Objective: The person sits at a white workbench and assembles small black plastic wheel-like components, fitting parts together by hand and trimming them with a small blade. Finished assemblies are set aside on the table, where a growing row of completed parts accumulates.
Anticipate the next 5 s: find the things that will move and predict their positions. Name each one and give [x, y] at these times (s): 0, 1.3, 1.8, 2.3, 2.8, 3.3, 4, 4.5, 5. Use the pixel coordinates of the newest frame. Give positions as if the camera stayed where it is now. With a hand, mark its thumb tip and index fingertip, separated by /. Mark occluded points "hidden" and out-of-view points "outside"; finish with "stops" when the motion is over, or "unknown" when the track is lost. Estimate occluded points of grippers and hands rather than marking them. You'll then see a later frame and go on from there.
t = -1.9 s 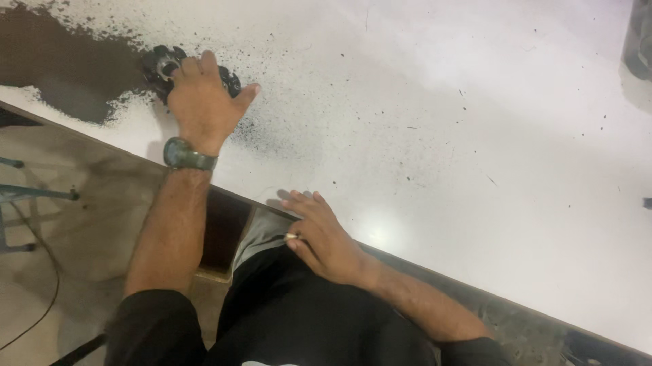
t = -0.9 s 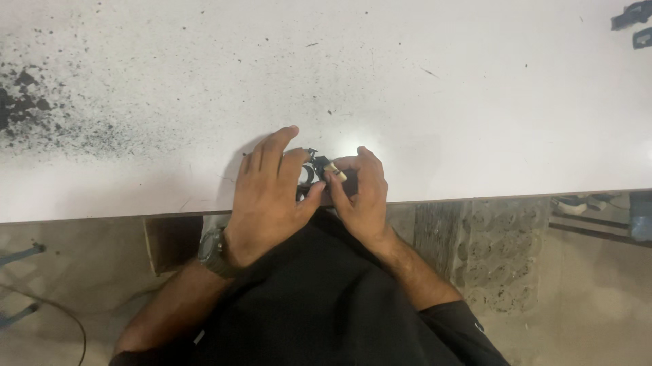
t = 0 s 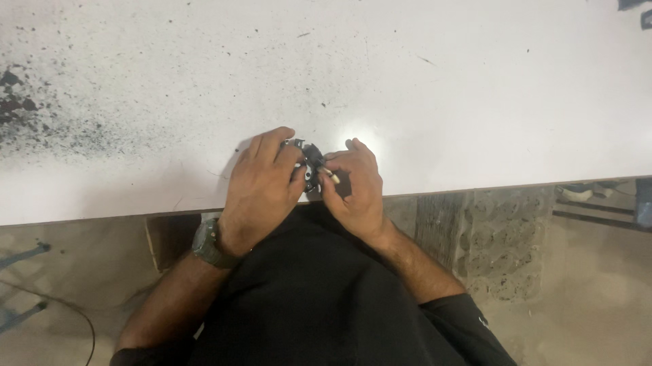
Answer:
small blade with taped handle: [330, 175] [328, 179] [326, 175] [327, 180] [333, 175] [333, 169] [324, 185] stops
left hand: [303, 171]/[299, 154] [303, 167]/[298, 164] [303, 166]/[300, 160] [300, 165]/[295, 161] [303, 170]/[294, 155] [294, 165]/[295, 153] [291, 170]/[291, 159] [293, 175]/[290, 167] [296, 171]/[292, 167]
right hand: [324, 174]/[331, 164] [321, 176]/[325, 169] [321, 175]/[318, 164] [323, 179]/[322, 170] [329, 170]/[331, 164] [325, 165]/[329, 160] [314, 182]/[318, 174] [314, 182]/[319, 176] [318, 185]/[321, 179]

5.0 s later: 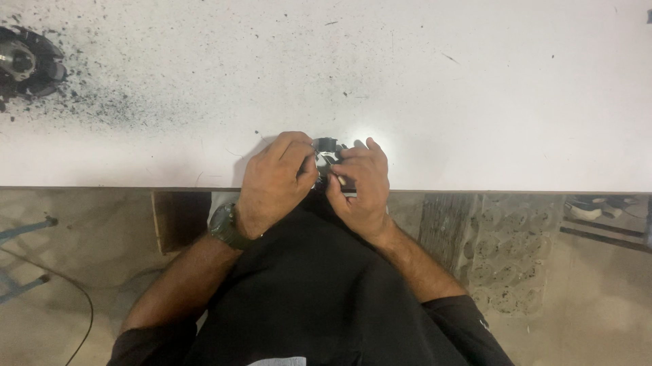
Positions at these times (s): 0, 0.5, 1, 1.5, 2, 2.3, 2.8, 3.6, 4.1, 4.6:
black stator ring with metal hub: [323, 163] [323, 162] [323, 162] [321, 165] [316, 172] [380, 144] [413, 103] stops
black stator ring with metal hub: [21, 63] [21, 63] [21, 63] [21, 63] [21, 63] outside [277, 154] stops
small blade with taped handle: [339, 179] [340, 179] [339, 174] [339, 175] [343, 170] [405, 137] [432, 100] [313, 165] stops
left hand: [312, 158]/[308, 153] [310, 158]/[306, 154] [307, 160]/[305, 154] [307, 162]/[303, 161] [298, 165]/[295, 158] [82, 56]/outside [271, 180]/[284, 111] [287, 156]/[284, 141] [286, 157]/[282, 147] [287, 152]/[283, 148]
right hand: [331, 174]/[336, 168] [330, 172]/[335, 166] [330, 171]/[336, 163] [330, 172]/[334, 165] [337, 163]/[340, 159] [395, 135]/[403, 129] [426, 100]/[435, 94] [307, 164]/[308, 152] stops

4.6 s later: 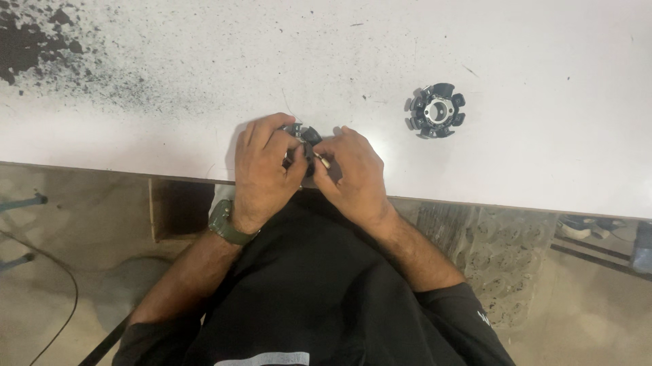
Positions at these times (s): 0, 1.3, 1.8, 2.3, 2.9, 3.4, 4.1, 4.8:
black stator ring with metal hub: [296, 150] [296, 153] [301, 158] [303, 161] [319, 163] [415, 137] [427, 126] [427, 126]
black stator ring with metal hub: outside outside outside outside outside outside [300, 159] [309, 161]
small blade with taped handle: [323, 161] [329, 157] [324, 168] [325, 166] [343, 165] [431, 134] [416, 163] [340, 170]
left hand: [300, 150]/[296, 146] [288, 146]/[287, 137] [291, 147]/[289, 137] [291, 154]/[285, 146] [295, 163]/[292, 155] outside [300, 205]/[287, 113] [310, 161]/[307, 150]
right hand: [317, 161]/[320, 149] [321, 152]/[326, 144] [316, 164]/[318, 158] [315, 164]/[316, 157] [336, 161]/[335, 156] [427, 133]/[434, 125] [415, 164]/[428, 161] [333, 168]/[340, 160]

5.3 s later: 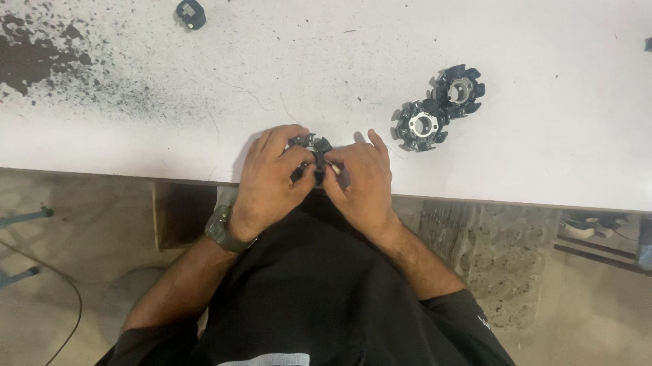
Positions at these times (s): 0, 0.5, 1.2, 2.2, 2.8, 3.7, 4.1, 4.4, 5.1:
small blade with taped handle: [334, 168] [334, 169] [338, 171] [334, 172] [343, 172] [338, 175] [341, 174] [341, 177] [348, 171]
left hand: [311, 169]/[310, 159] [305, 168]/[305, 157] [310, 159]/[307, 151] [305, 164]/[305, 156] [312, 158]/[308, 152] [312, 162]/[306, 158] [307, 161]/[305, 157] [308, 163]/[305, 157] [301, 156]/[302, 131]
right hand: [328, 166]/[329, 159] [328, 167]/[330, 160] [330, 170]/[333, 161] [328, 171]/[330, 161] [333, 170]/[341, 161] [330, 172]/[335, 163] [333, 172]/[336, 162] [333, 173]/[336, 167] [341, 168]/[347, 163]

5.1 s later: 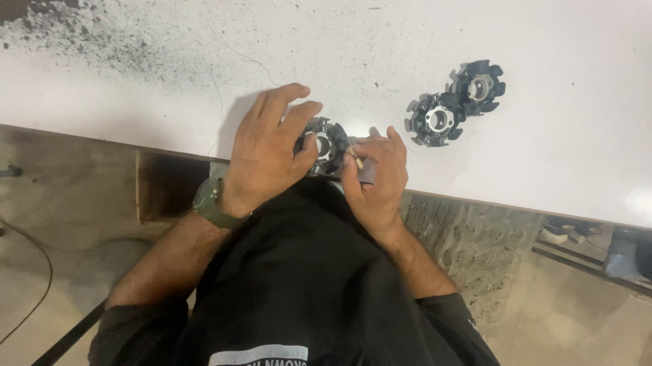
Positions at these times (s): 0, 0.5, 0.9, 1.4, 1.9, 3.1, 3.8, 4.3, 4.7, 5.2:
black stator ring with metal hub: [322, 145] [321, 149] [323, 151] [324, 151] [324, 151] [367, 126] [393, 113] stops
small black coil bobbin: outside outside outside outside outside outside [319, 132] [323, 141] stops
small blade with taped handle: [357, 160] [347, 148] [342, 162] [341, 163] [339, 165] [387, 137] [350, 157] [342, 163] [335, 168] [334, 175]
left hand: [309, 140]/[313, 113] [314, 151]/[319, 140] [313, 136]/[312, 127] [312, 142]/[313, 130] [306, 148]/[307, 137] outside [302, 143]/[327, 130] [305, 148]/[318, 137] [310, 158]/[312, 146] [309, 157]/[308, 152]
right hand: [349, 156]/[356, 151] [340, 146]/[346, 138] [334, 158]/[340, 151] [330, 158]/[337, 151] [328, 160]/[334, 152] [372, 133]/[379, 127] [353, 157]/[350, 142] [317, 155]/[334, 138] [330, 169]/[339, 159] [325, 170]/[332, 160]

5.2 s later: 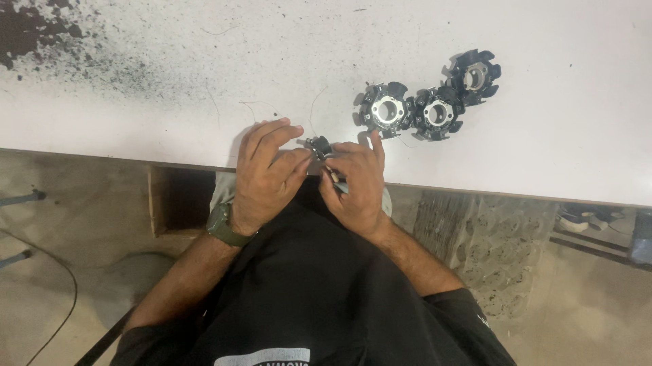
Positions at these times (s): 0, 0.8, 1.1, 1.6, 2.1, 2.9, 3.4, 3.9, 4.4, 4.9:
small black coil bobbin: [319, 147] [320, 148] [318, 146] [318, 147] [318, 145] [315, 154] [315, 153] [322, 156] [334, 126] [328, 115]
small blade with taped handle: [333, 176] [334, 180] [332, 184] [335, 183] [350, 132] [327, 133] [338, 137] [337, 183] [354, 166] [395, 106]
left hand: [308, 160]/[305, 154] [309, 160]/[307, 153] [309, 160]/[308, 153] [308, 160]/[310, 154] [298, 157]/[316, 122] [304, 158]/[304, 149] [301, 159]/[295, 158] [310, 164]/[303, 161] [314, 162]/[320, 140] [268, 124]/[251, 96]
right hand: [325, 171]/[330, 161] [324, 169]/[327, 164] [324, 176]/[329, 173] [325, 169]/[325, 167] [327, 162]/[335, 139] [310, 165]/[319, 142] [324, 167]/[328, 149] [327, 179]/[330, 170] [348, 166]/[350, 152] [385, 110]/[396, 100]

